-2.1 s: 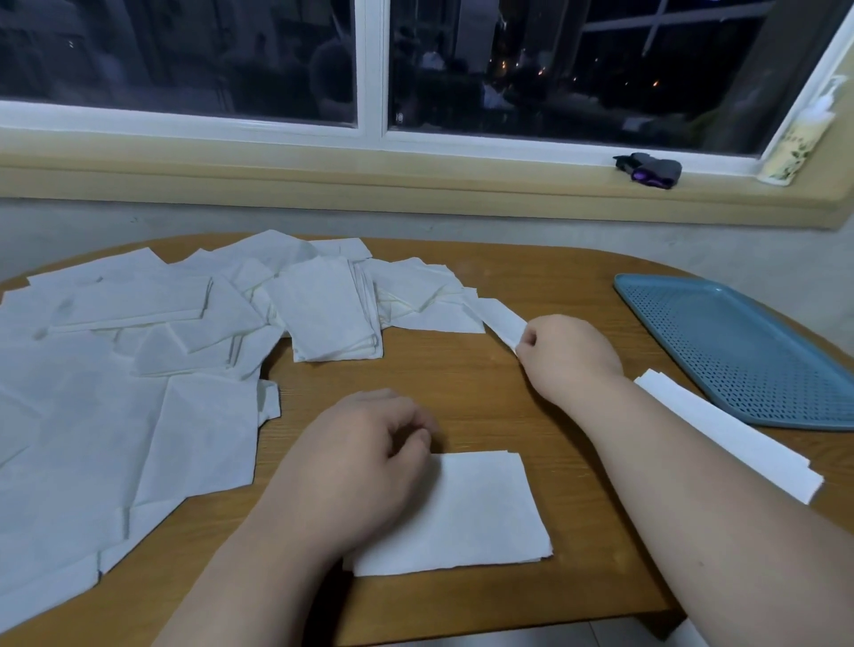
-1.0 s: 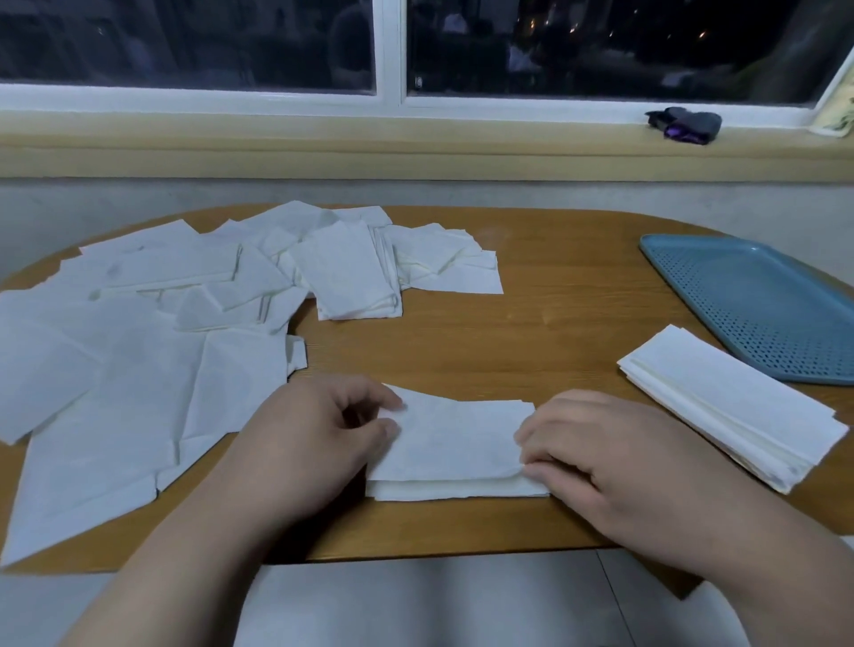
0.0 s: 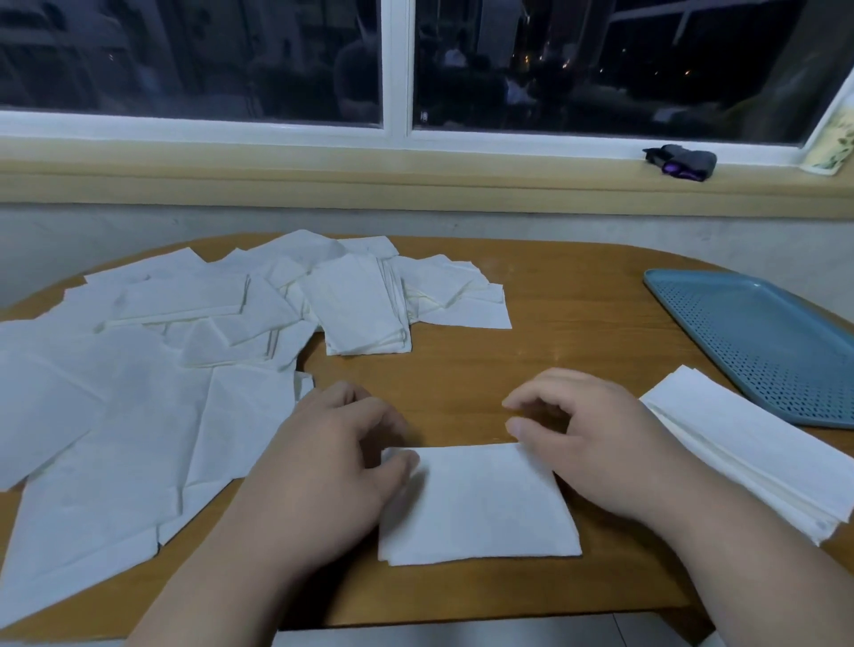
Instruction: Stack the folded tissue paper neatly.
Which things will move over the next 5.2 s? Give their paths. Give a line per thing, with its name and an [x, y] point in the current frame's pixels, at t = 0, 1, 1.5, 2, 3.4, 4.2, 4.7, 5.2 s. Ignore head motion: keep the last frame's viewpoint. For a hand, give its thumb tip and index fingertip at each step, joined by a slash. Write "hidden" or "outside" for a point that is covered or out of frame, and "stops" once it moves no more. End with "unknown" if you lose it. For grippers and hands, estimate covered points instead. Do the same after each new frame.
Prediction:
white folded tissue: [434, 280] [432, 273] [461, 451] [467, 494] [485, 515] stops
large white tissue sheet: [243, 422] [243, 422] [243, 422] [243, 422] [243, 422] [225, 432] [323, 423] [451, 466]
left hand: [417, 451]/[411, 446] [405, 387]/[400, 392] [411, 457]/[416, 361] [376, 533]/[421, 516] [318, 466]/[323, 445] [120, 478]/[176, 440] [300, 499]/[304, 419] [396, 578]/[412, 492]
right hand: [504, 420]/[495, 410] [466, 273]/[465, 288] [535, 469]/[525, 481] [541, 528]/[544, 541] [389, 485]/[386, 474] [262, 443]/[268, 456] [393, 399]/[390, 413] [555, 454]/[550, 471]

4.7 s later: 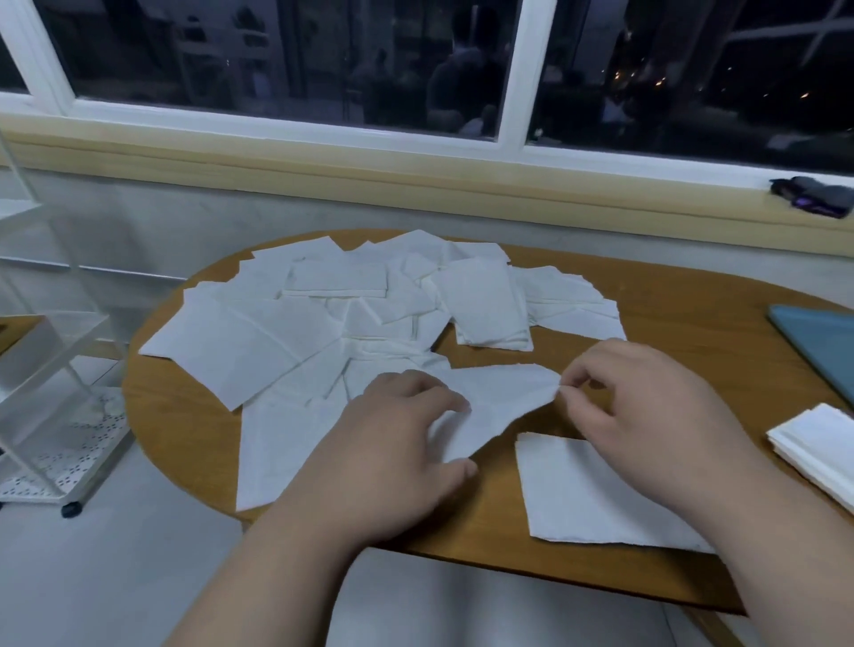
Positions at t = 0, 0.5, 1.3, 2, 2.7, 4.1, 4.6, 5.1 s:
large white tissue sheet: [487, 400] [601, 459] [635, 435] [703, 451] [701, 483] [655, 451] [612, 494] [619, 492]
left hand: [484, 457]/[482, 392] [560, 541]/[567, 472] [642, 493]/[631, 481] [655, 469]/[656, 458] [660, 492]/[660, 439] [607, 406]/[643, 417] [565, 472]/[530, 493] [573, 447]/[542, 459]
right hand: [562, 387]/[559, 399] [709, 463]/[706, 477] [736, 437]/[732, 442] [777, 471]/[781, 468] [762, 531]/[746, 489] [717, 438]/[745, 381] [651, 437]/[641, 402] [636, 456]/[635, 460]

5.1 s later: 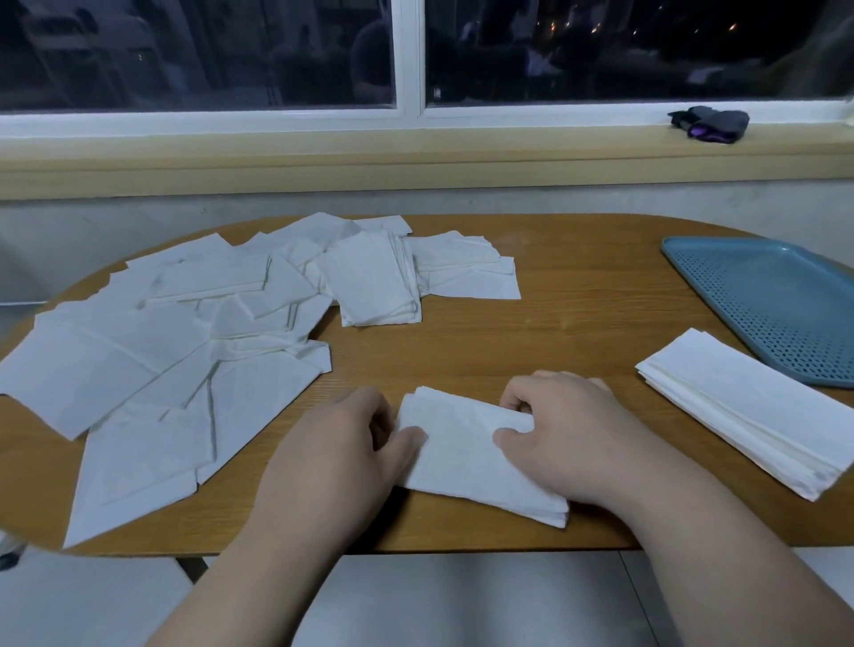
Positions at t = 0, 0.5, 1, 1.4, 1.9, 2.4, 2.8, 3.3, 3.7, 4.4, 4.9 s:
small stack of white folded tissues: [478, 454] [553, 382] [717, 375] [726, 389] [726, 370] stops
white folded tissue: hidden hidden hidden hidden hidden hidden [447, 269] [440, 278] [443, 277] [453, 406] [461, 401]
left hand: [422, 415]/[391, 434] [507, 413]/[492, 434] [729, 387]/[720, 355] [773, 418]/[765, 370] [729, 410]/[711, 367] [545, 357]/[539, 335] [436, 323]/[431, 307] [403, 307]/[401, 293] [406, 312]/[406, 296] [389, 399]/[427, 388] [399, 352]/[415, 343]
right hand: [493, 412]/[497, 416] [592, 361]/[593, 359] [796, 356]/[785, 347] [778, 363]/[758, 358] [752, 367]/[734, 349] [565, 362]/[552, 338] [460, 268]/[455, 257] [435, 252]/[428, 262] [454, 268]/[452, 276] [467, 395]/[453, 390] [471, 293]/[467, 280]

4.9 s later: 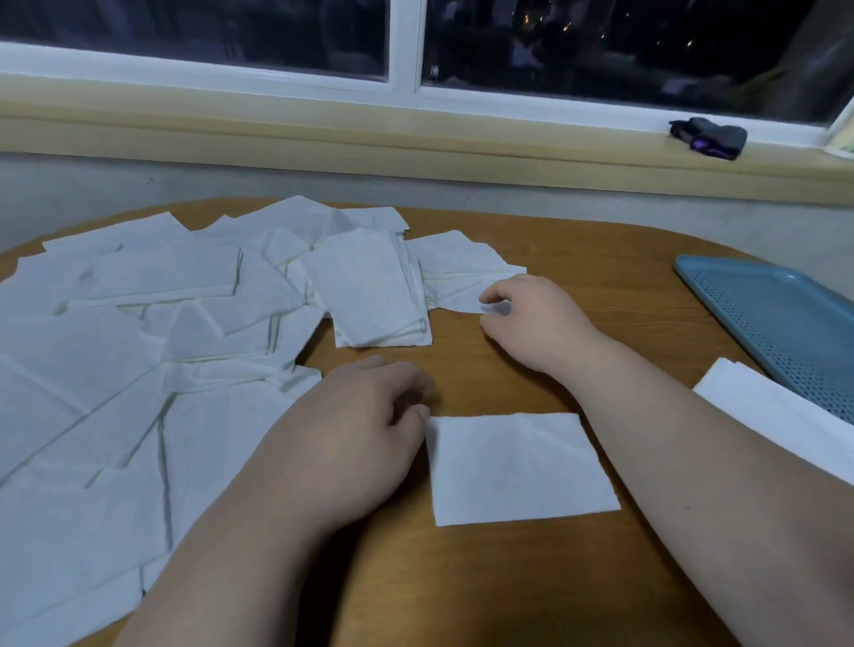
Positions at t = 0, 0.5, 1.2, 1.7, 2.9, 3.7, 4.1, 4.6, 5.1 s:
white folded tissue: [464, 283] [464, 283] [448, 279] [451, 260] [509, 462] [522, 473] [514, 476] stops
white folded tissue: hidden hidden hidden hidden [477, 278] [477, 278] [477, 278] [447, 276] [481, 279]
left hand: [421, 395]/[439, 382] [422, 357]/[427, 343] [428, 354]/[434, 346] [428, 354]/[436, 351] [447, 425]/[456, 421] [472, 472]/[481, 430] [461, 431]/[458, 402] [428, 358]/[425, 347] [435, 371]/[432, 359]
right hand: [489, 311]/[481, 294] [460, 263]/[455, 249] [448, 258]/[448, 266] [473, 239]/[469, 251] [535, 479]/[546, 507] [548, 494]/[531, 508] [509, 317]/[497, 325] [449, 264]/[445, 265] [511, 297]/[507, 305]

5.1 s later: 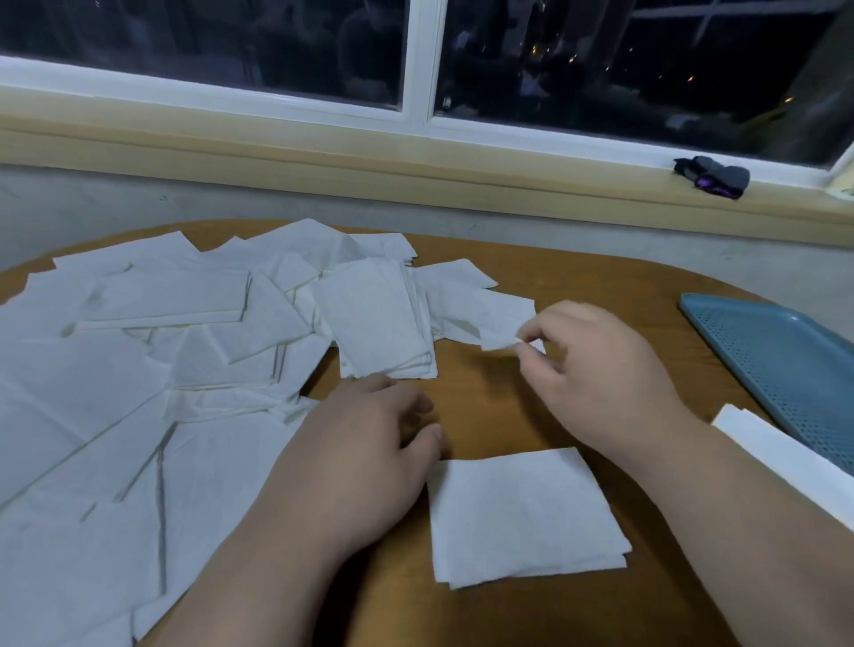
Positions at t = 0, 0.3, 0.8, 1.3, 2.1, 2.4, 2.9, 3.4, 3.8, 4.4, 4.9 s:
white folded tissue: [491, 317] [509, 484] [528, 519] [528, 519] [528, 519] [528, 519] [528, 519] [528, 519] [528, 519] [528, 519] hidden
white folded tissue: hidden [500, 331] [500, 331] [506, 334] [573, 525] [608, 589] [585, 523] [565, 547] [560, 542] [588, 507] [537, 507]
left hand: [444, 414]/[440, 399] [448, 471]/[455, 464] [441, 454]/[447, 464] [453, 427]/[458, 430] [552, 592]/[561, 455] outside/[591, 552] [507, 528]/[527, 492] [506, 589]/[526, 542] [536, 646]/[534, 566] [530, 483]/[536, 491] [491, 488]/[480, 422]
right hand: [522, 339]/[517, 346] [552, 529]/[548, 542] [534, 413]/[522, 421] [530, 357]/[526, 374] [633, 557]/[612, 566] [684, 609]/[660, 614] [624, 512]/[621, 456] outside/[570, 575] [596, 620]/[584, 582] [654, 524]/[638, 463] [573, 464]/[584, 393]

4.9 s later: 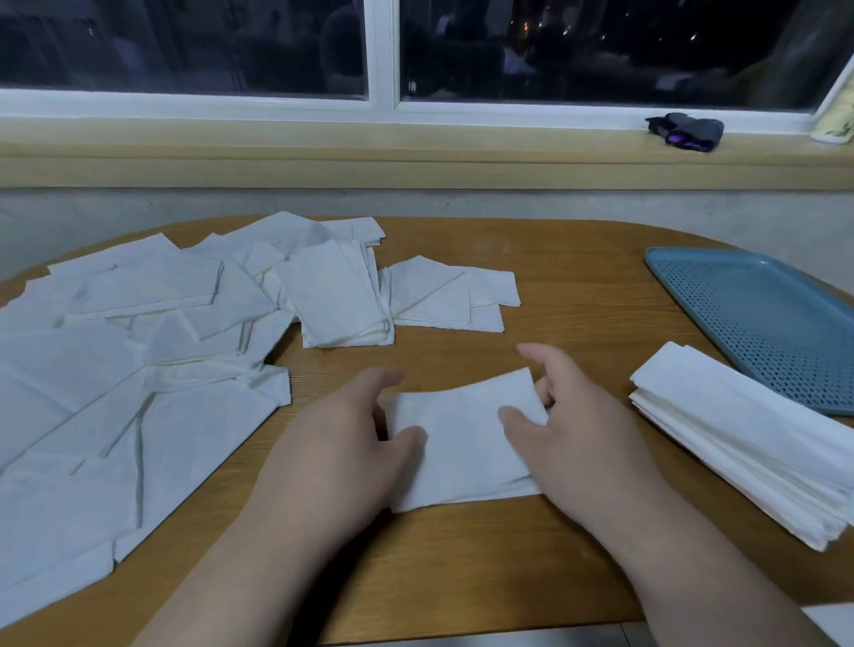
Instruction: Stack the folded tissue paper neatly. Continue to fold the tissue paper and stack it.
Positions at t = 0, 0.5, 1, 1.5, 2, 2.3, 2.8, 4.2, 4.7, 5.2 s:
white folded tissue: [432, 293] [432, 293] [432, 293] [432, 293] [446, 303] [447, 306] [483, 313] hidden hidden hidden
loose stack of white folded tissues: [470, 460] [470, 460] [470, 460] [470, 460] [470, 460] [470, 460] [470, 460] [599, 470] [766, 396] [754, 415]
left hand: [422, 421]/[414, 367] [407, 400]/[394, 361] [390, 363]/[382, 344] [389, 363]/[381, 348] [391, 361]/[383, 348] [392, 361]/[384, 348] [364, 370]/[380, 354] [463, 426]/[469, 448] [743, 397]/[627, 309] [765, 415]/[738, 371]
right hand: [504, 399]/[513, 336] [484, 346]/[478, 318] [428, 296]/[409, 288] [434, 294]/[405, 286] [417, 291]/[406, 287] [414, 277]/[418, 289] [467, 254]/[459, 265] [601, 433]/[593, 395] [790, 376]/[811, 302] [764, 382]/[750, 335]

